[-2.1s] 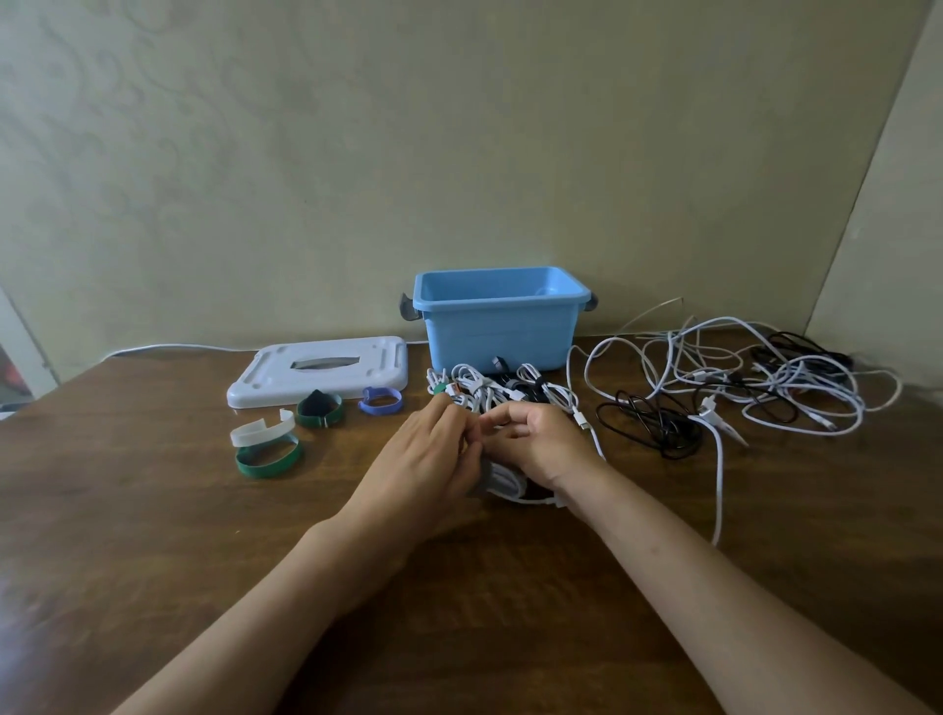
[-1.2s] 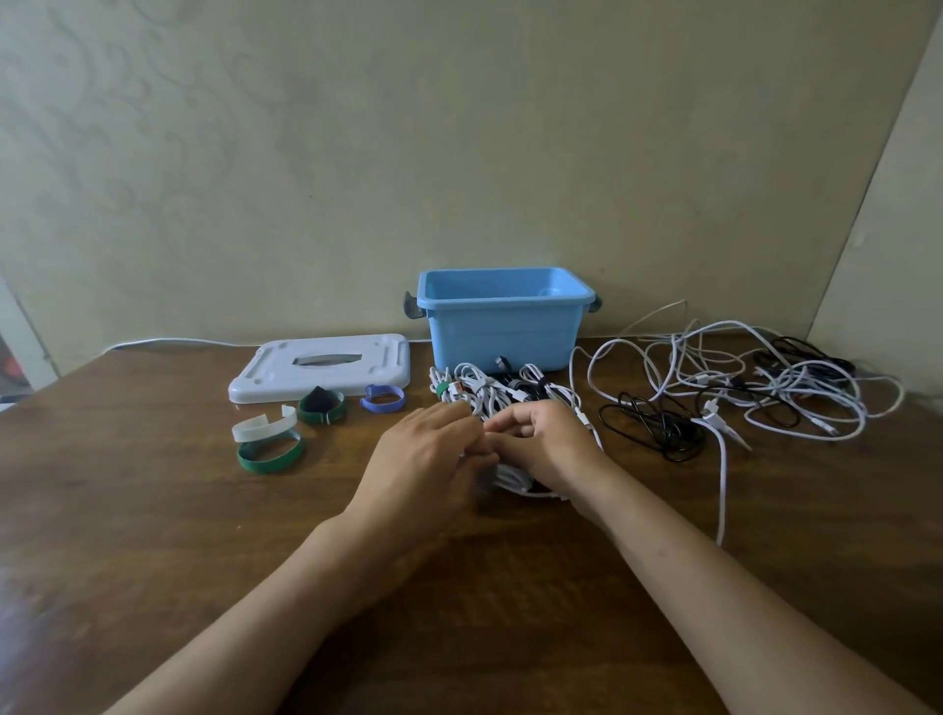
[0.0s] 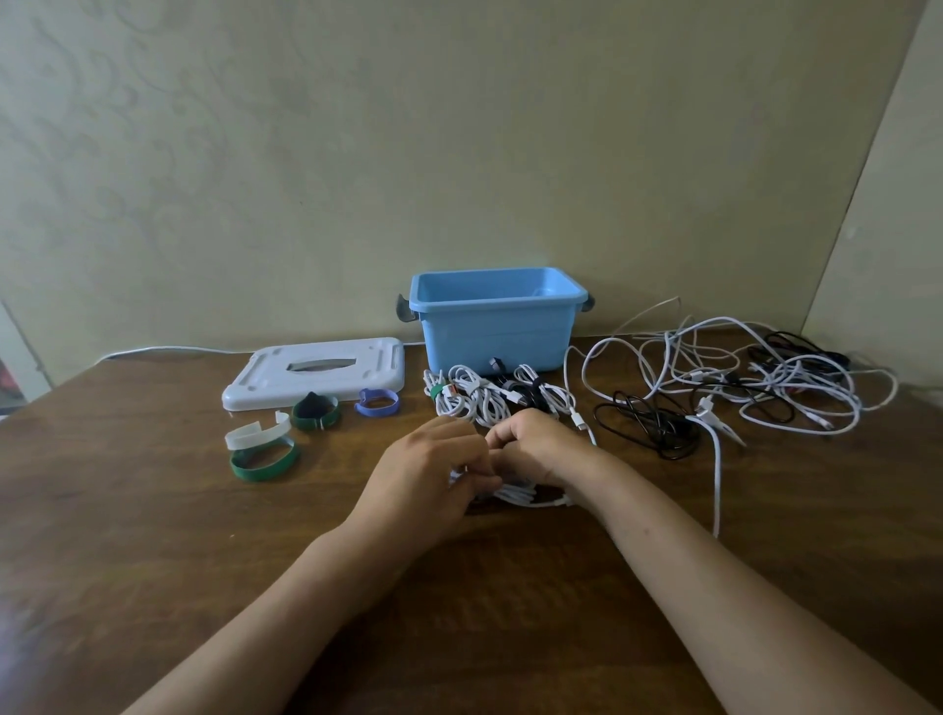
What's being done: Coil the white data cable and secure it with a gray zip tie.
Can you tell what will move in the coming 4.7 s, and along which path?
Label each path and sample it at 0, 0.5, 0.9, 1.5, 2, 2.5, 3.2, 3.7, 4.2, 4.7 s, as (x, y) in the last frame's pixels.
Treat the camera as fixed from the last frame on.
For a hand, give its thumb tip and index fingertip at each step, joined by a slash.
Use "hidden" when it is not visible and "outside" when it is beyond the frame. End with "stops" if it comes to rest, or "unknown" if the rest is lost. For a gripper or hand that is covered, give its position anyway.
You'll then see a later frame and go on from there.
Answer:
coiled white data cable with orange plug: (508, 492) (508, 490) (504, 488) (470, 464) (452, 471) (465, 461) (491, 457) (461, 439) (458, 466) (393, 422)
gray cable tie: hidden hidden hidden (467, 463) (458, 457) (465, 458) (482, 444) (466, 433) (459, 442) hidden
left hand: (498, 478)/(486, 478) (496, 485)/(491, 482) (493, 480)/(488, 476) (468, 444)/(471, 441) (445, 418)/(448, 422) (463, 432)/(463, 435) (490, 465)/(484, 450) (479, 452)/(466, 420) (477, 450)/(465, 437) (400, 392)/(374, 383)
right hand: (478, 465)/(484, 469) (467, 456)/(473, 467) (475, 468)/(464, 449) (467, 447)/(464, 453) (468, 449)/(458, 443) (474, 436)/(466, 441) (488, 434)/(475, 445) (482, 419)/(470, 421) (474, 433)/(463, 430) (515, 377)/(508, 365)

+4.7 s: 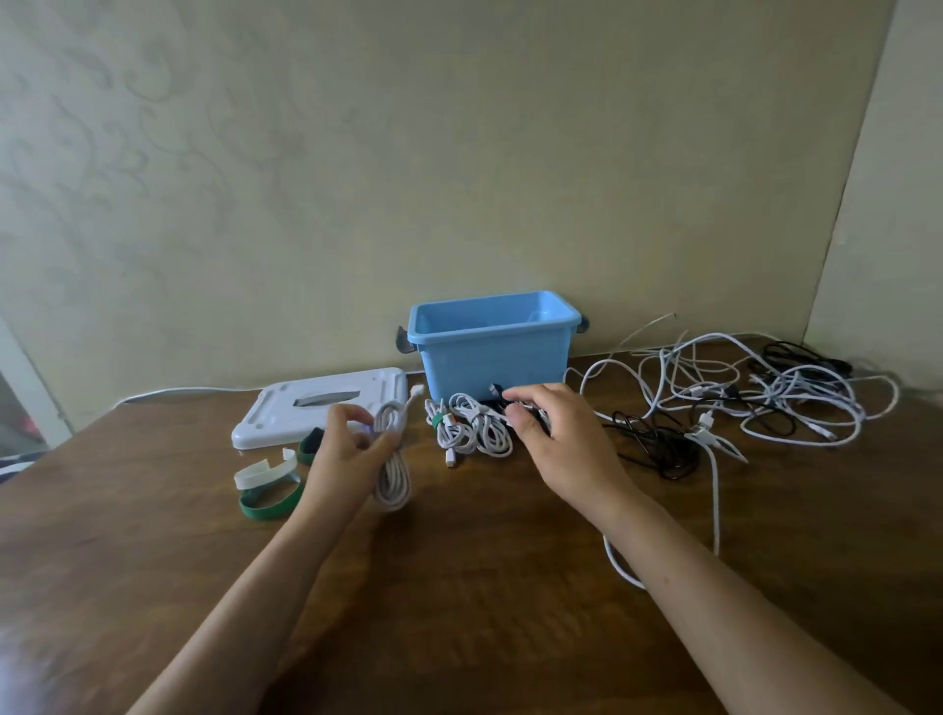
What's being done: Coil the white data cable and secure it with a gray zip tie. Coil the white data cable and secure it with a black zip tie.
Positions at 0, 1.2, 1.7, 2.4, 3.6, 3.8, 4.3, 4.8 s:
coiled white data cable with orange plug: (390, 457) (417, 434) (414, 432) (386, 427) stops
long white data cable: (716, 498) (604, 511) (631, 486) (558, 473) (489, 467) (488, 446) (374, 373) (461, 374)
left hand: (399, 425)/(374, 417) (436, 415)/(432, 395) (433, 406)/(427, 387) (526, 443)/(522, 451) (516, 447)/(503, 454) (503, 437)/(492, 460) (390, 392)/(400, 401) (460, 429)/(476, 434)
right hand: (509, 405)/(503, 392) (581, 465)/(586, 441) (579, 406)/(560, 402) (510, 416)/(500, 403) (500, 431)/(521, 434) (505, 423)/(531, 430) (594, 371)/(589, 373) (532, 377)/(513, 390)

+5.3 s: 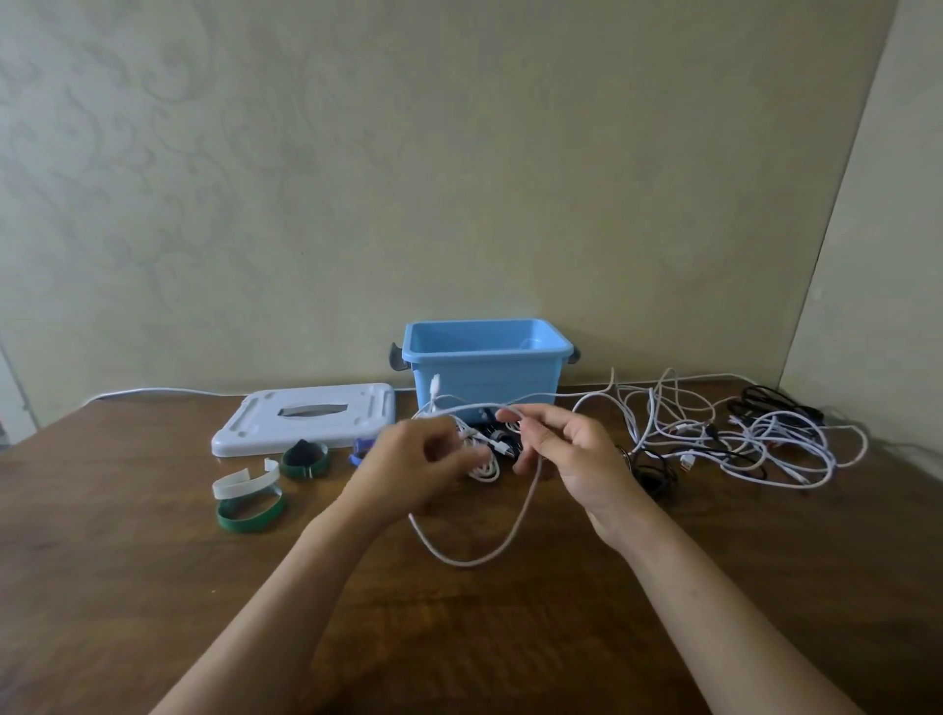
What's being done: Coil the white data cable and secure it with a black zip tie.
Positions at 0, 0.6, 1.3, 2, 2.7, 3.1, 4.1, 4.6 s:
long white data cable: (479, 408) (477, 397) (449, 417) (439, 429) (436, 392) (411, 384) (476, 422) (421, 375)
left hand: (492, 455)/(454, 467) (410, 397)/(431, 408) (436, 373)/(456, 403) (448, 376)/(440, 410) (463, 381)/(468, 366) (417, 374)/(433, 371) (472, 412)/(459, 456) (401, 351)/(395, 402)
right hand: (523, 420)/(501, 414) (544, 416)/(521, 415) (490, 481)/(467, 493) (448, 463)/(484, 455) (461, 457)/(461, 497) (474, 469)/(483, 477) (527, 401)/(511, 444) (491, 420)/(470, 457)

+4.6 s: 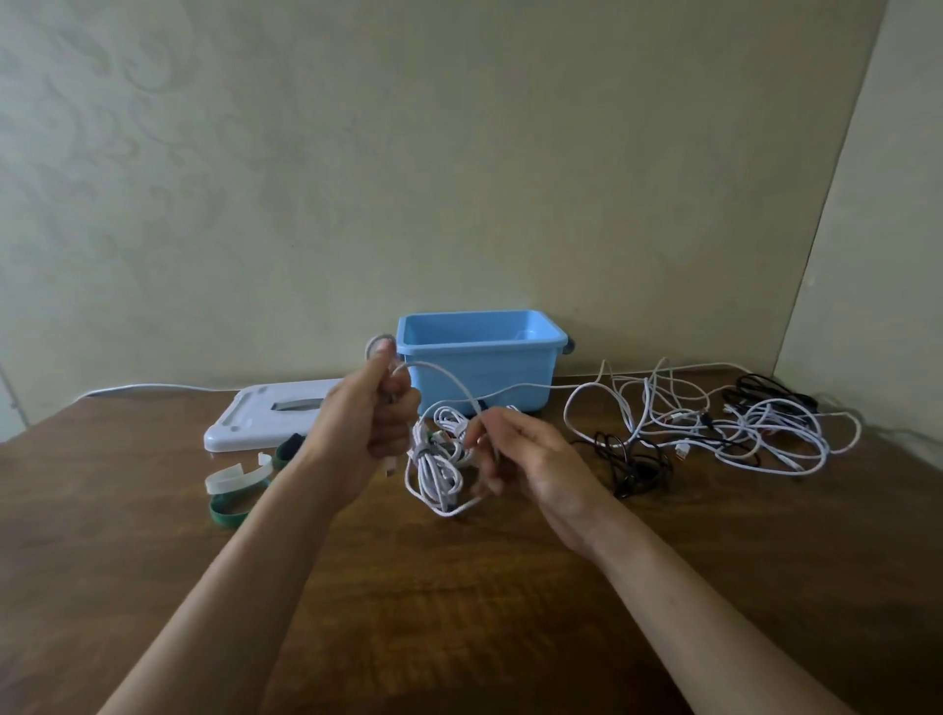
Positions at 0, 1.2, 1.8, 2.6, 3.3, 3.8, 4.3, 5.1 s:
coiled white data cable with orange plug: (436, 472) (436, 472) (436, 472) (436, 472) (436, 472) (436, 472) (594, 510) (542, 507)
gray cable tie: (426, 453) (426, 453) (426, 453) hidden hidden hidden (576, 492) (537, 491)
long white data cable: (413, 366) (402, 400) (391, 373) (326, 334) (456, 395) (446, 388) (443, 401) (447, 408)
left hand: (392, 342)/(387, 394) (385, 327)/(414, 379) (400, 349)/(432, 391) (337, 303)/(338, 346) (471, 390)/(492, 431) (463, 389)/(452, 426) (474, 386)/(465, 446) (475, 389)/(467, 450)
right hand: (485, 411)/(464, 448) (431, 482)/(417, 512) (431, 495)/(432, 520) (477, 411)/(479, 422) (507, 395)/(511, 417) (517, 391)/(506, 429) (551, 449)/(562, 453) (522, 458)/(557, 460)

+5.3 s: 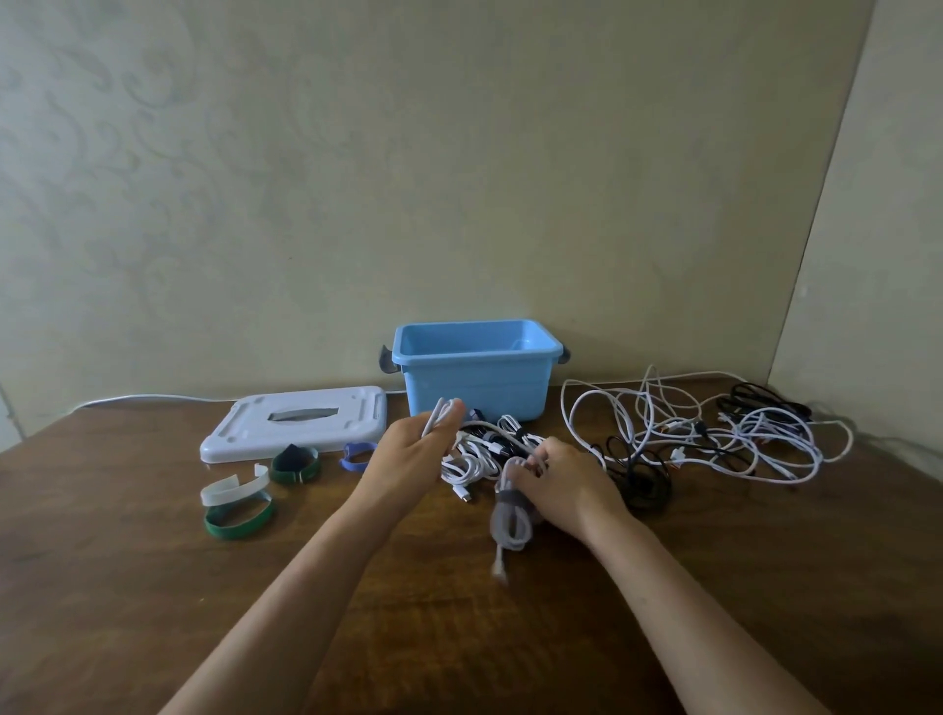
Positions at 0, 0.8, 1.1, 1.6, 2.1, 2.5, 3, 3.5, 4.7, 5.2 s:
coiled white data cable with orange plug: (511, 512) (472, 526) stops
long white data cable: (439, 417) (433, 418) (433, 416) (456, 411) (463, 416) (421, 391) (414, 388) (469, 438) (418, 390) (473, 424)
left hand: (461, 397)/(454, 452) (437, 387)/(441, 468) (446, 394)/(443, 472) (447, 377)/(429, 442) (473, 403)/(475, 469) (431, 373)/(452, 440) (421, 359)/(454, 421) (486, 421)/(476, 490) (434, 369)/(426, 432) (489, 414)/(489, 475)
right hand: (506, 459)/(526, 469) (490, 416)/(469, 457) (502, 418)/(488, 454) (505, 405)/(494, 449) (451, 448)/(444, 459) (428, 478)/(430, 518) (481, 452)/(504, 474) (487, 449)/(505, 450) (494, 432)/(496, 450) (468, 457)/(462, 470)

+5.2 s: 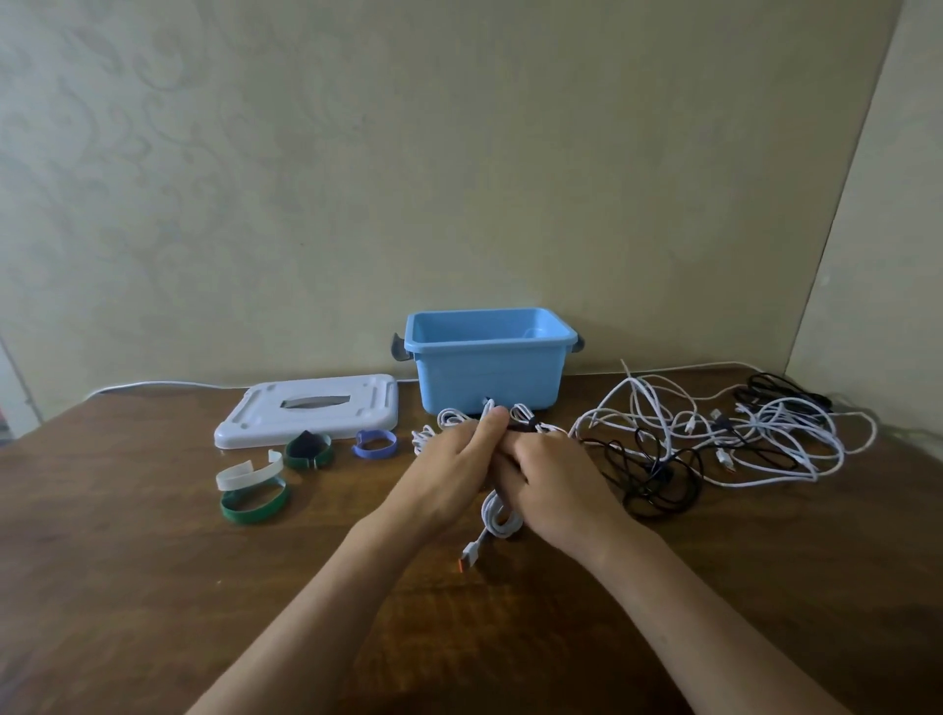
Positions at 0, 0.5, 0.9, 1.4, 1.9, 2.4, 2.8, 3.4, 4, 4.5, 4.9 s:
long white data cable: (488, 411) (419, 373) (406, 366) (422, 365) (493, 426) (437, 394) (466, 412) (426, 382) (442, 384) (445, 375) (475, 413)
left hand: (505, 401)/(504, 463) (423, 358)/(456, 422) (418, 348)/(444, 409) (440, 344)/(449, 405) (515, 415)/(507, 469) (458, 376)/(452, 431) (502, 404)/(485, 455) (436, 366)/(447, 429) (452, 372)/(457, 446) (460, 364)/(482, 416) (491, 406)/(489, 458)
right hand: (483, 445)/(477, 457) (456, 473)/(451, 482) (479, 453)/(487, 483) (469, 468)/(489, 490) (545, 390)/(543, 435) (512, 423)/(507, 443) (490, 416)/(480, 448) (463, 474)/(463, 499) (453, 484)/(465, 520) (463, 483)/(496, 510) (511, 429)/(511, 437)

